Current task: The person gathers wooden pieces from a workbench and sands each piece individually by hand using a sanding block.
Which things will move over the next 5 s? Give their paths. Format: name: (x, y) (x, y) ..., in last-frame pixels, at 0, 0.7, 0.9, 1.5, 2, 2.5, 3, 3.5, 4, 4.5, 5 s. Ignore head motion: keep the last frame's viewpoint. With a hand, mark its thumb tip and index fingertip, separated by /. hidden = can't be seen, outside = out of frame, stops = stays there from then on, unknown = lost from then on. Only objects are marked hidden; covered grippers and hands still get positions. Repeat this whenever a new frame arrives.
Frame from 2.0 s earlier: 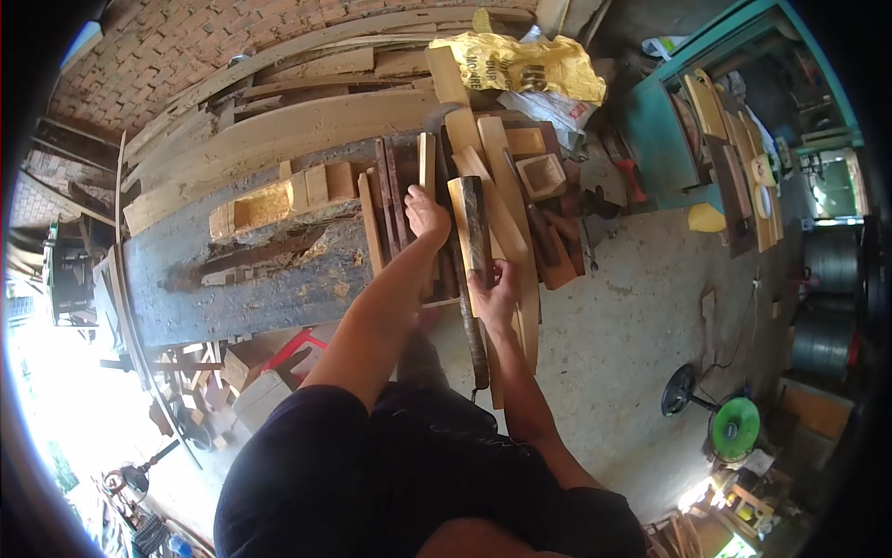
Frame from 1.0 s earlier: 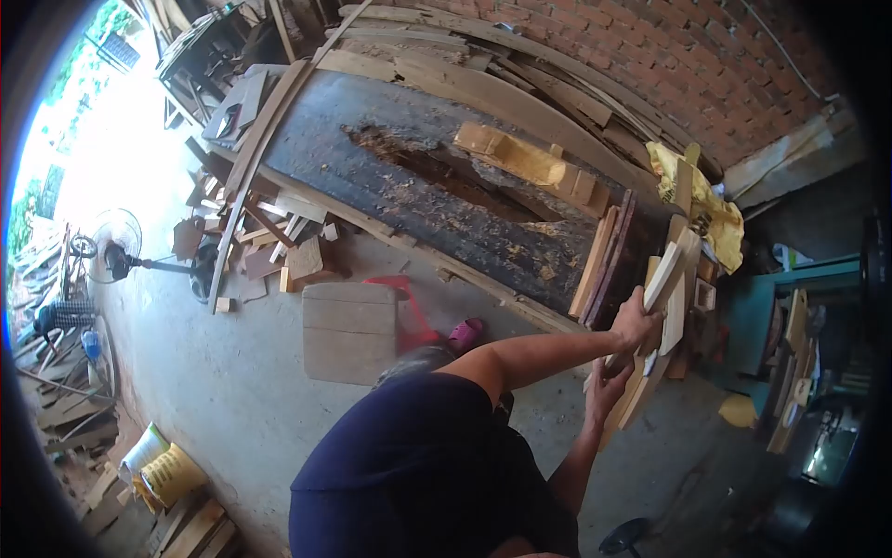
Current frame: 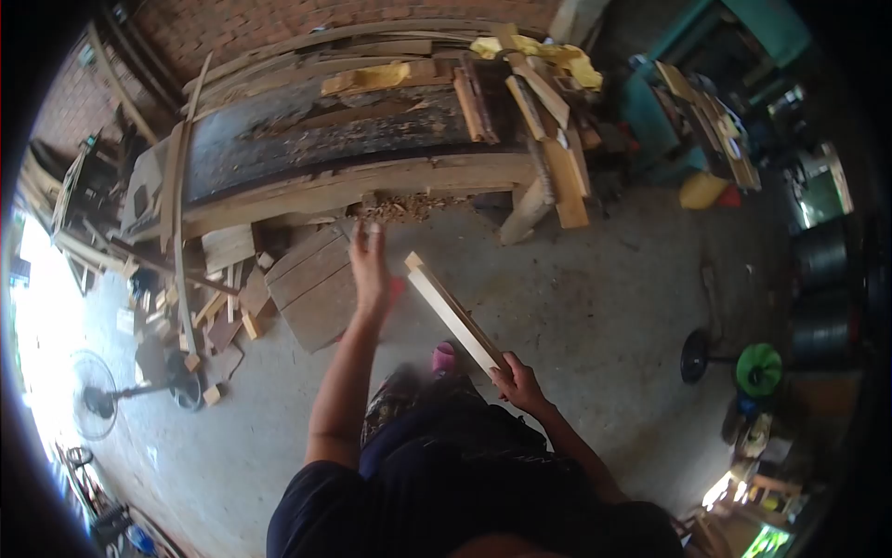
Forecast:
pale wooden slat: (454, 324) (307, 422) (279, 450) (263, 519) (212, 511) (159, 509) (154, 516) (95, 449) (63, 401) (53, 354) (47, 309)
pale wooden slat: (459, 315) (312, 417) (281, 446) (263, 517) (212, 509) (158, 508) (154, 514) (94, 446) (63, 402) (53, 356) (47, 310)
right hand: (492, 371)/(495, 364) (325, 483)/(334, 480) (297, 504)/(308, 500) (274, 552)/(283, 552) (219, 536)/(226, 537) (166, 531)/(170, 532) (157, 534)/(162, 536) (95, 460)/(97, 459) (57, 400)/(60, 398) (46, 343)/(49, 345) (46, 285)/(48, 286)

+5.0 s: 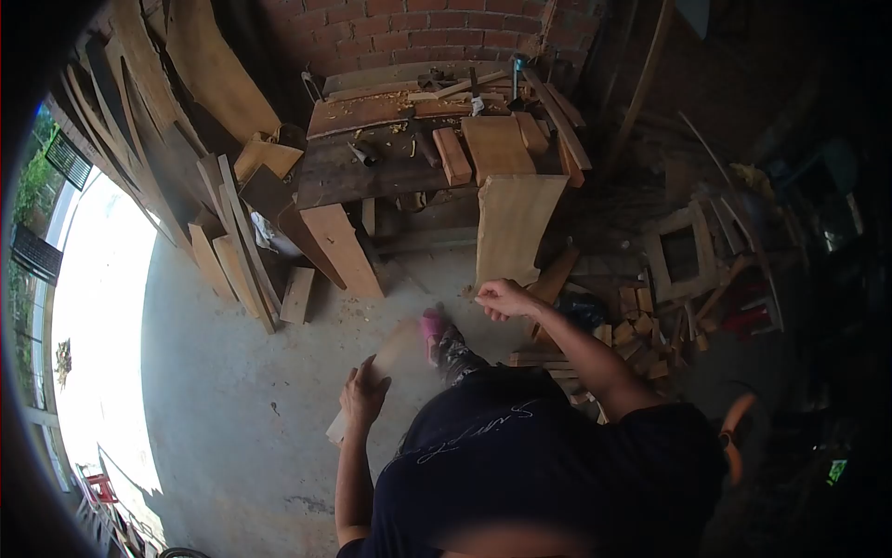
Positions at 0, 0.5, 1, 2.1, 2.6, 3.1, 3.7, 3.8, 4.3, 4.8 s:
pale wooden slat: (374, 379) (329, 277) (334, 190) (351, 173) stops
pale wooden slat: (376, 382) (332, 283) (335, 196) (349, 179) stops
dark sandpaper sheet: (362, 151) (362, 151) (412, 130) (458, 135) (458, 135) (457, 129) (438, 126) (433, 141) (429, 138) (418, 151)
small wooden block: hidden hidden hidden (543, 131) (543, 127) (538, 107) (451, 108) (444, 120) (431, 135) (428, 150)
left hand: (388, 381)/(373, 357) (337, 267)/(328, 247) (337, 185)/(342, 164) (374, 164)/(366, 146) (438, 128)/(433, 113) (461, 130)/(459, 116) (440, 126)/(439, 106) (426, 132)/(422, 116) (416, 144)/(418, 139) (410, 150)/(411, 150)
right hand: (477, 299)/(482, 303) (351, 163)/(356, 140) (409, 138)/(411, 122) (537, 129)/(554, 139) (537, 123)/(548, 135) (550, 105)/(546, 114) (456, 105)/(448, 107) (445, 116)/(447, 115) (423, 146)/(434, 124) (421, 162)/(434, 137)

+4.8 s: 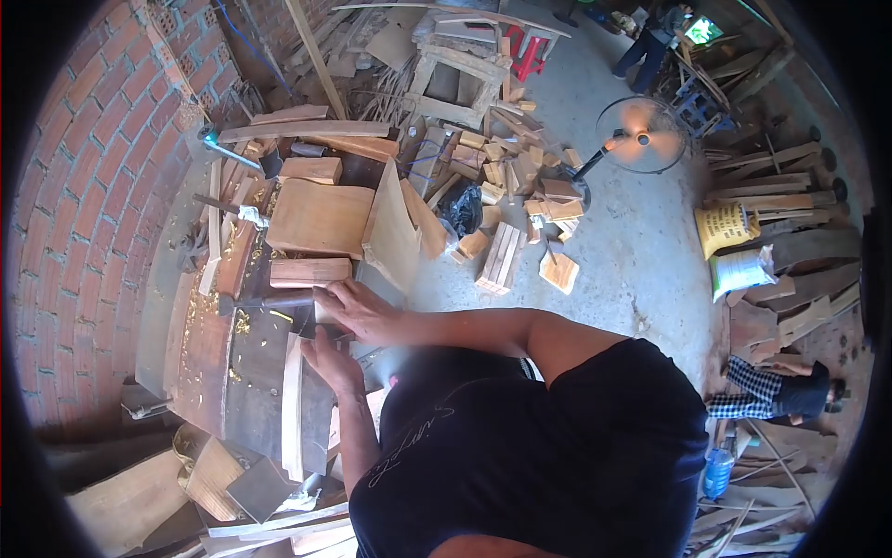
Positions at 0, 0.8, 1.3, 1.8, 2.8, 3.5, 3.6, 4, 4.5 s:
dark sandpaper sheet: (315, 318) (295, 356) (359, 361) (504, 313) (567, 309) (585, 266) (587, 263) (583, 256) (570, 274)
small wooden block: (326, 307) hidden hidden (510, 310) (575, 304) (593, 260) (595, 256) (591, 250) (579, 269)
left hand: (317, 328)/(309, 326) (294, 365)/(280, 357) (354, 366)/(352, 364) (496, 311)/(489, 311) (574, 307)/(562, 314) (593, 259)/(580, 267) (595, 255)/(583, 264) (591, 248)/(578, 254) (584, 275)/(571, 270)
right hand: (340, 321)/(320, 293) (305, 370)/(286, 352) (377, 370)/(365, 355) (566, 214)/(562, 207) (649, 97)/(653, 91) (636, 86)/(639, 85) (634, 84)/(636, 83) (635, 84)/(639, 83) (637, 90)/(642, 87)

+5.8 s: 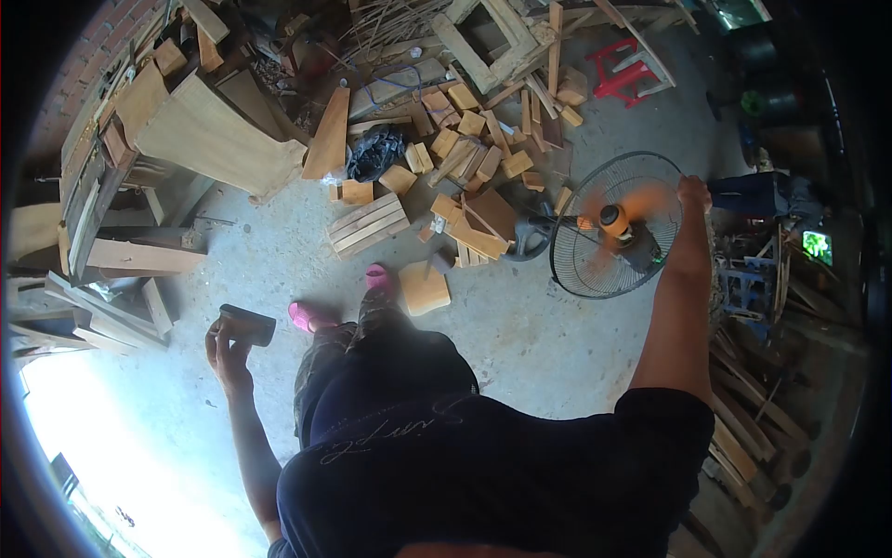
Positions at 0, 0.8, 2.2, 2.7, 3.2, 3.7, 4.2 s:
pale wooden slat: (81, 223) (81, 223) (81, 223) (81, 223) (82, 224) (67, 198) (79, 172)
dark sandpaper sheet: (247, 325) (251, 301) (133, 348) (98, 238) (104, 189) (81, 201) (73, 185)
small wooden block: (247, 328) (250, 303) (133, 348) (98, 238) (104, 189) (81, 201) (73, 185)
pedestal fan with orange blades: (617, 225) (617, 224) (601, 214) stops
left hand: (222, 326)/(225, 321) (231, 302)/(235, 294) (115, 347)/(113, 335) (89, 244)/(91, 237) (85, 234)/(77, 220) (68, 198)/(66, 201) (77, 168)/(76, 176)
right hand: (682, 174)/(691, 183) (668, 171)/(681, 172) (80, 372)/(72, 339) (102, 248)/(102, 225) (99, 201)/(108, 185) (78, 211)/(87, 197) (69, 192)/(77, 174)

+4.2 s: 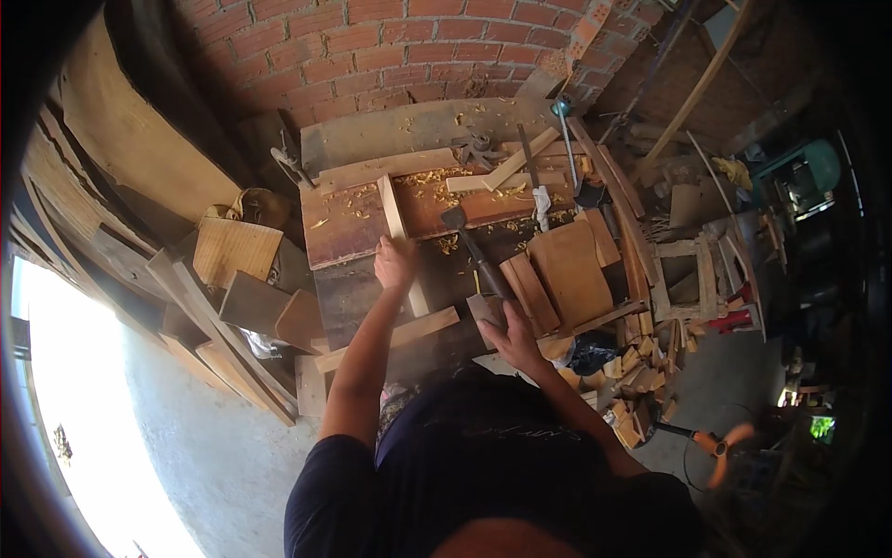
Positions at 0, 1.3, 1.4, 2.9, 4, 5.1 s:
pale wooden slat: (521, 158) (533, 152) (529, 152) (380, 237) stops
dark sandpaper sheet: (486, 315) (528, 202) (529, 204) (419, 265) (448, 265) (527, 263)
small wooden block: (486, 315) (528, 202) (529, 204) (419, 265) (448, 265) (527, 263)
left hand: (411, 241)/(391, 242) (513, 186)/(502, 171) (514, 186)/(502, 173) (394, 285)/(383, 280) (396, 290)/(382, 278) (478, 189)/(482, 173)
right hand: (483, 324)/(496, 305) (528, 208)/(540, 208) (531, 208)/(539, 210) (418, 262)/(415, 257) (449, 261)/(446, 253) (532, 261)/(524, 255)

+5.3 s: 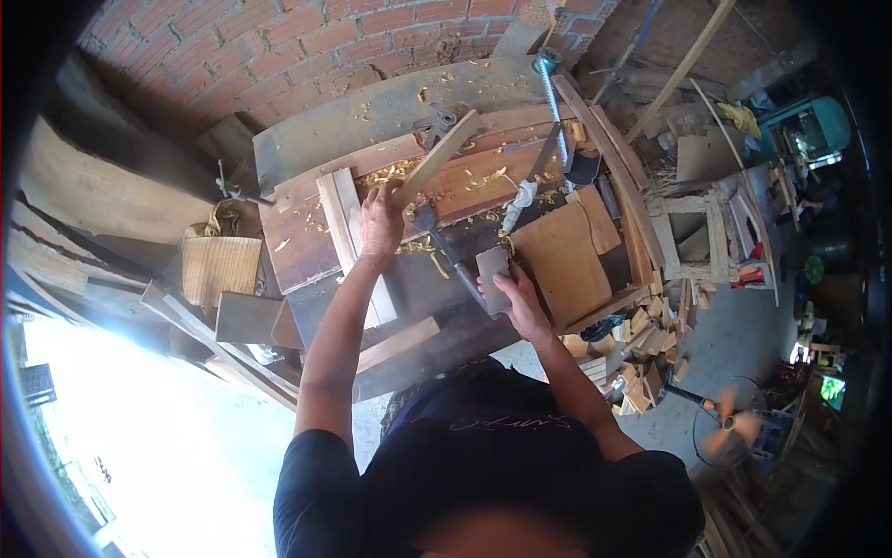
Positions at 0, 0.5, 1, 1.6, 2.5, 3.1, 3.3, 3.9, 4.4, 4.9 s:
pale wooden slat: (376, 354) (376, 354) (376, 354) (376, 354) (367, 338) (323, 268) (328, 265) stops
pale wooden slat: (428, 167) (324, 252) (332, 258) stops
dark sandpaper sheet: (495, 279) (430, 316) (439, 327) (437, 329) (456, 327) (475, 330) (473, 330) (465, 327) (454, 330) (448, 337)
small wooden block: (495, 279) (430, 316) (439, 327) (437, 329) (456, 327) (475, 330) (473, 330) (465, 327) (454, 330) (448, 337)
left hand: (394, 206)/(396, 186) (339, 291)/(317, 277) (346, 293)/(323, 274) (354, 291)/(326, 271) (360, 360)/(345, 342) (328, 274)/(303, 260) (329, 271)/(304, 256) (327, 273)/(301, 255) (354, 345)/(331, 310) (352, 342)/(329, 308)
right hand: (498, 278)/(491, 264) (433, 316)/(427, 302) (438, 326)/(433, 312) (436, 330)/(433, 316) (455, 330)/(457, 309) (474, 332)/(476, 313) (473, 330)/(472, 313) (465, 328)/(464, 310) (454, 331)/(452, 313) (446, 340)/(445, 320)

